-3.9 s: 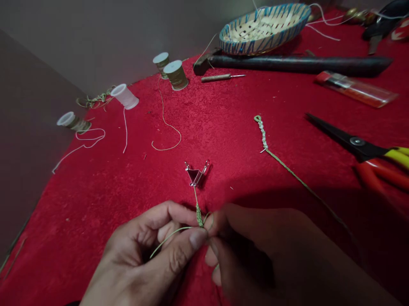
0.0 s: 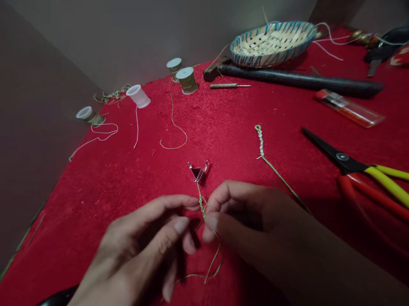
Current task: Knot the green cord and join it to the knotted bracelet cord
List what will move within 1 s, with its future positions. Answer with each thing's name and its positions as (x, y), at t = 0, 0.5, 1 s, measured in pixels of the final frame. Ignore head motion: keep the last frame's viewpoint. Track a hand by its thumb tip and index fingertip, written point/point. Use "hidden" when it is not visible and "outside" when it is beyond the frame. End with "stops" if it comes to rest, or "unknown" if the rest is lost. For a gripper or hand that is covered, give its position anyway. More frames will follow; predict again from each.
right hand: (203, 227)/(209, 232) (212, 218)/(204, 233) (213, 219)/(205, 237)

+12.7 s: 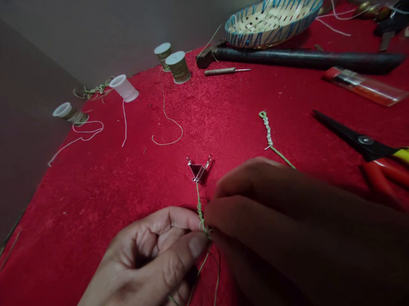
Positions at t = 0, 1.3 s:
right hand: (241, 216)/(216, 248) (237, 260)/(226, 264)

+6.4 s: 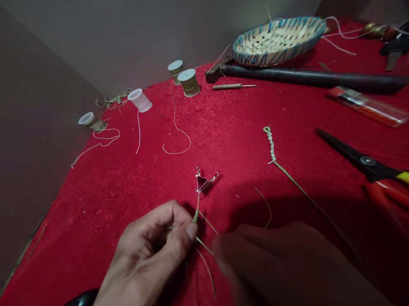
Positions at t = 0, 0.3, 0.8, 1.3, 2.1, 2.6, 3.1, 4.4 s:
green knotted cord with loose strands: (195, 218) (196, 211) (197, 210) (183, 206) (182, 196) (171, 193) hidden hidden
small metal binder clip: (204, 182) (204, 182) (204, 182) (204, 182) (203, 182) (204, 181) (203, 179) (212, 191)
left hand: (200, 208)/(196, 228) (204, 210)/(199, 227) (199, 207)/(188, 231) (188, 203)/(175, 221) (191, 198)/(188, 211) (176, 186)/(173, 218) unknown
right hand: (217, 228)/(210, 229) (248, 197)/(221, 191) (257, 189)/(226, 186) (212, 187)/(181, 175) (210, 187)/(206, 182) (212, 183)/(205, 180) (200, 194)/(198, 176) unknown

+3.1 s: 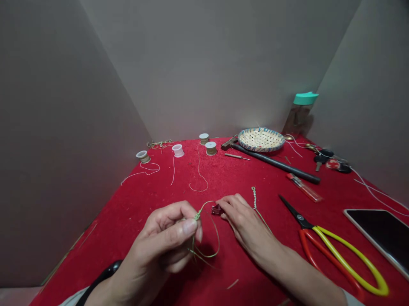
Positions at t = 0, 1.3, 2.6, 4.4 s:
green knotted cord with loose strands: (197, 217) (243, 231) (277, 258) outside
small metal binder clip: (217, 210) (226, 210) stops
left hand: (204, 219)/(196, 240) (267, 247)/(254, 256) (303, 265)/(276, 290) outside/(313, 264)
right hand: (213, 220)/(213, 208) (252, 265)/(247, 267) unknown

